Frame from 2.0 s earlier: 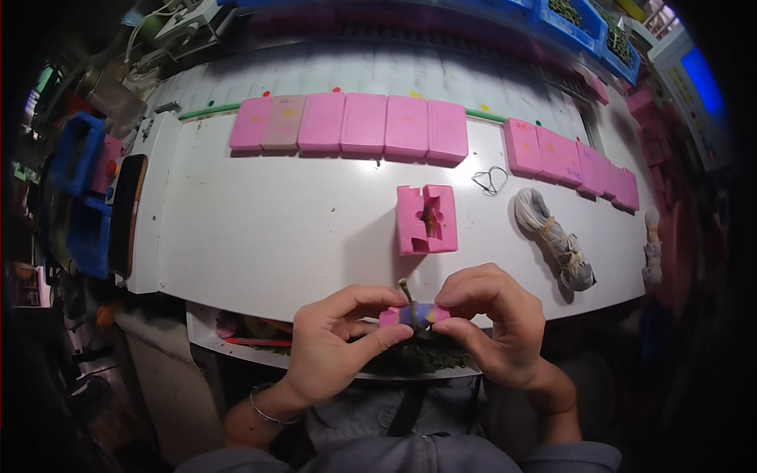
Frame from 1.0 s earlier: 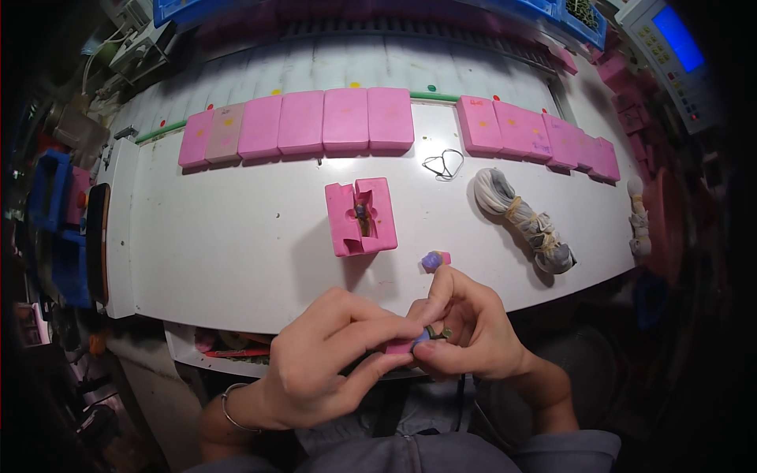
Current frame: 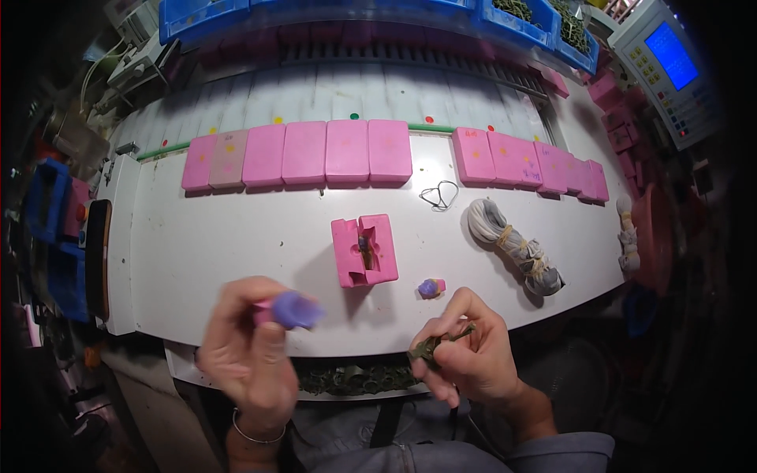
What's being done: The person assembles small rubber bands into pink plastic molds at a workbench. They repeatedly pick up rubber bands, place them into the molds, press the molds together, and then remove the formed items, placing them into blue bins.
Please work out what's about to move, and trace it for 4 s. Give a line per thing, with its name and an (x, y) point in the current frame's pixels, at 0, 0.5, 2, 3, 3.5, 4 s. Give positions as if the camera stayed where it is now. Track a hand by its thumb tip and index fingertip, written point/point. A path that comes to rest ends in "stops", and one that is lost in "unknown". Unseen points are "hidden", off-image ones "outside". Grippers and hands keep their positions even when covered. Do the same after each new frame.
hollow purple and pink mold insert: (287, 311) (353, 372) (356, 357) (354, 391) (352, 389) (356, 370)
dark green molded ring with stem: (433, 345) (404, 352) (392, 345) (412, 353) (427, 368) (435, 360)
left hand: (304, 323)/(299, 288) (413, 376)/(416, 331) (388, 365)/(400, 356) (400, 356)/(410, 334) (419, 360)/(427, 350) (422, 340)/(436, 324)
right hand: (436, 346)/(444, 321) (402, 370)/(416, 354) (430, 328)/(445, 378) (422, 363)/(431, 325) (461, 364)/(466, 327) (452, 365)/(462, 341)

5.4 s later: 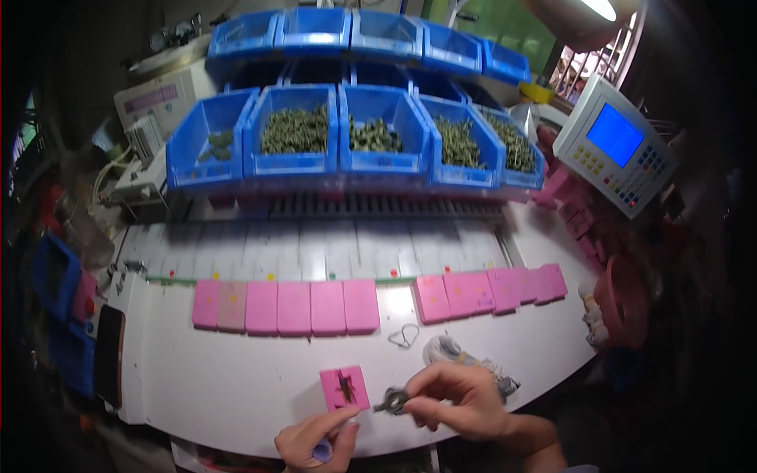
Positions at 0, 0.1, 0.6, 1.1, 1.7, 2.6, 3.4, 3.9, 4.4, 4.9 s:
hollow purple and pink mold insert: (322, 452) (290, 447) hidden hidden (300, 418) (355, 443) (414, 409) (434, 357) (439, 355) (396, 401)
small purple and pink mold insert: (394, 409) (394, 409) (394, 409) (394, 409) (394, 409) (381, 438) (416, 392) (441, 347) (448, 338) (405, 382)
dark green molded ring with stem: (394, 402) (401, 343) (364, 91) hidden hidden hidden hidden hidden hidden hidden
left hand: (349, 421)/(351, 409) (314, 417)/(317, 408) (306, 418)/(307, 410) (314, 422)/(308, 410) (303, 423)/(299, 401) (363, 451)/(356, 429) (386, 429)/(388, 413) (341, 436)/(347, 424) (343, 395)/(319, 364) (347, 379)/(337, 348)
right hand: (410, 411)/(406, 398) (415, 354)/(412, 345) (368, 93)/(369, 97) (388, 83)/(386, 77) (420, 381)/(411, 369) (396, 444)/(391, 437) (411, 413)/(422, 375) (431, 364)/(441, 333) (429, 361)/(441, 324) (386, 413)/(400, 372)

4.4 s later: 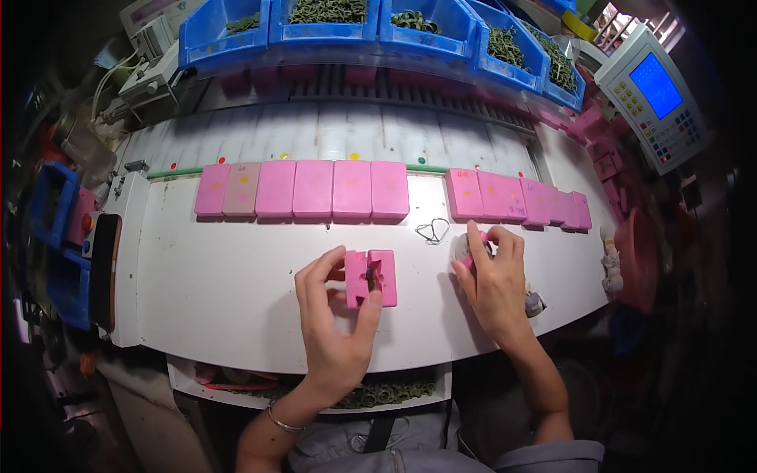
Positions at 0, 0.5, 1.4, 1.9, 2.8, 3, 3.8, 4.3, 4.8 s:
pink mold block with cavity: (370, 278) (376, 278) (380, 291) (382, 299) (374, 286) (373, 286) (372, 280) (377, 279) (377, 274)
hollow purple and pink mold insert: (471, 259) (422, 306) stops
small purple and pink mold insert: (481, 241) (434, 284) (429, 292) stops
tied gray cloth pouch: (512, 280) (512, 280) (481, 262) (408, 270) (428, 278) (420, 274) (423, 293) (420, 265) (507, 285)
left hand: (365, 293)/(341, 253) (373, 272)/(363, 235) (390, 335)/(362, 251) (384, 335)/(358, 243) (385, 322)/(363, 234) (382, 322)/(359, 234) (385, 322)/(361, 236) (392, 314)/(363, 228) (389, 299)/(378, 242)
right hand: (457, 267)/(475, 226) (407, 322)/(428, 273) (491, 291)/(488, 241) (426, 294)/(392, 277) (430, 301)/(391, 279) (422, 299)/(381, 277) (431, 315)/(381, 294) (425, 293)/(384, 272) (459, 314)/(455, 272)

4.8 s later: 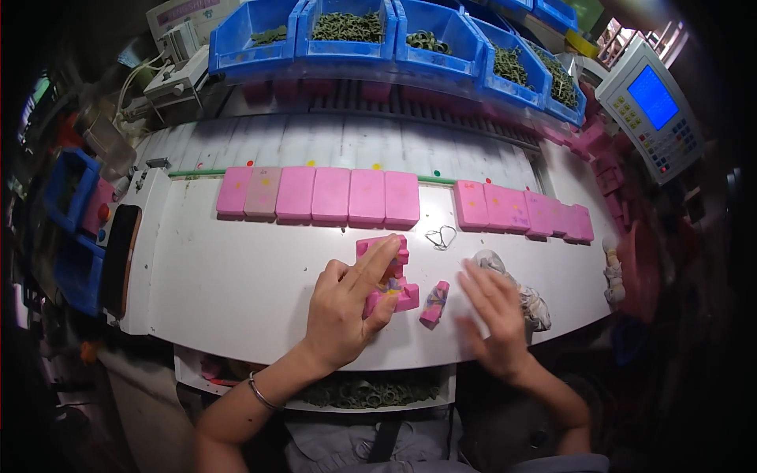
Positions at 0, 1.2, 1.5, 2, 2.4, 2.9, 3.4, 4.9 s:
pink mold block with cavity: (389, 277) (381, 295) (379, 298) (377, 298) (378, 301) (368, 308) (351, 302) (385, 317)
hollow purple and pink mold insert: (432, 311) (423, 301) (417, 299) (426, 300) (491, 269) (334, 327) (371, 310) hidden
small purple and pink mold insert: (439, 293) (435, 281) (425, 279) (436, 283) (502, 259) (332, 293) (370, 285) hidden
left hand: (401, 297)/(393, 242) (384, 322)/(382, 266) (374, 328)/(373, 266) (377, 328)/(369, 270) (377, 326)/(371, 269) (373, 327)/(360, 275) (363, 335)/(349, 268) (369, 333)/(367, 296)
right hand: (466, 317)/(463, 275) (419, 315)/(432, 270) (415, 312)/(431, 273) (423, 312)/(433, 276) (488, 281)/(507, 247) (344, 354)/(347, 234) (384, 328)/(380, 246) (405, 328)/(387, 290)

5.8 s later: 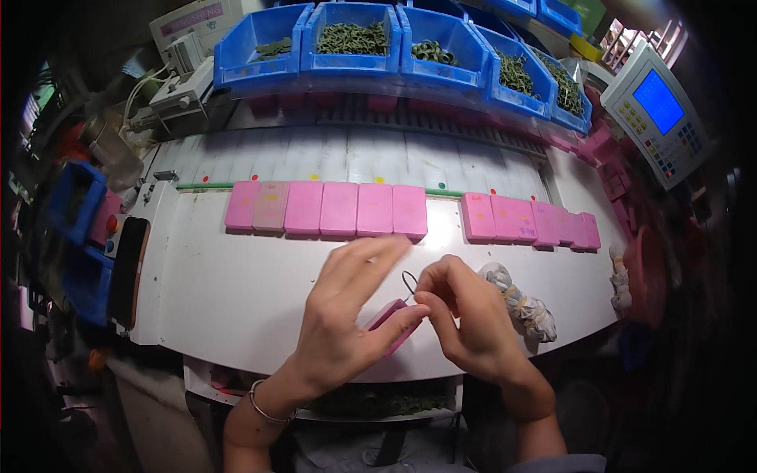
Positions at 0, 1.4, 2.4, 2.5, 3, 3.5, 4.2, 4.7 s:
pink mold block with cavity: (389, 325) (392, 339) (413, 371) (413, 371) (409, 375) (385, 360) (394, 367) (404, 369)
black rubber band: (410, 284) (421, 335) (416, 369) (415, 369) (443, 350) (445, 332) (408, 362) (402, 367)
left hand: (417, 301)/(403, 270) (383, 364)/(379, 302) (393, 394)/(413, 347) (395, 394)/(414, 344) (394, 399)/(410, 339) (374, 379)/(365, 324) (384, 394)/(402, 342) (390, 394)/(404, 339)
right hand: (420, 300)/(426, 289) (411, 359)/(409, 316) (417, 386)/(429, 348) (416, 388)/(428, 351) (443, 357)/(415, 337) (441, 334)/(438, 317) (409, 383)/(403, 348) (425, 398)/(419, 346)

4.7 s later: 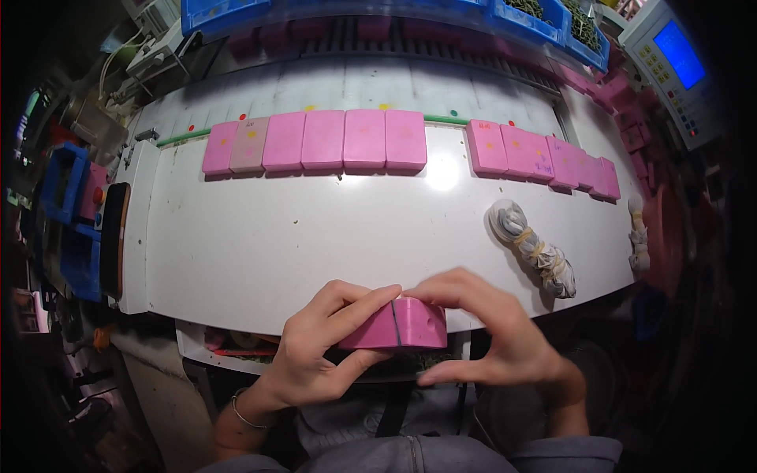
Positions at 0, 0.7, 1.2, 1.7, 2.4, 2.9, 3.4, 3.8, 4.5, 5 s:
pink mold block with cavity: (400, 324) (388, 265) (350, 250) (217, 185) (195, 179) (161, 168) (165, 99) (178, 92) hidden hidden
black rubber band: (395, 323) (397, 248) (353, 234) (205, 163) (191, 158) (176, 118) (167, 89) hidden hidden hidden
left hand: (384, 353)/(399, 287) (356, 244)/(409, 271) (324, 238)/(364, 241) (204, 192)/(224, 184) (191, 187)/(199, 175) (158, 176)/(166, 168) (167, 107)/(153, 104) (185, 83)/(175, 98) (398, 152)/(407, 118) (460, 182)/(464, 124)
right hand: (423, 360)/(416, 297) (648, 121)/(658, 97) (673, 111)/(682, 86) (685, 128)/(692, 101) (555, 143)/(552, 148) (552, 139)/(547, 147) (572, 148)/(566, 145) (574, 155)/(569, 153) (559, 139)/(553, 139) (599, 168)/(603, 166)

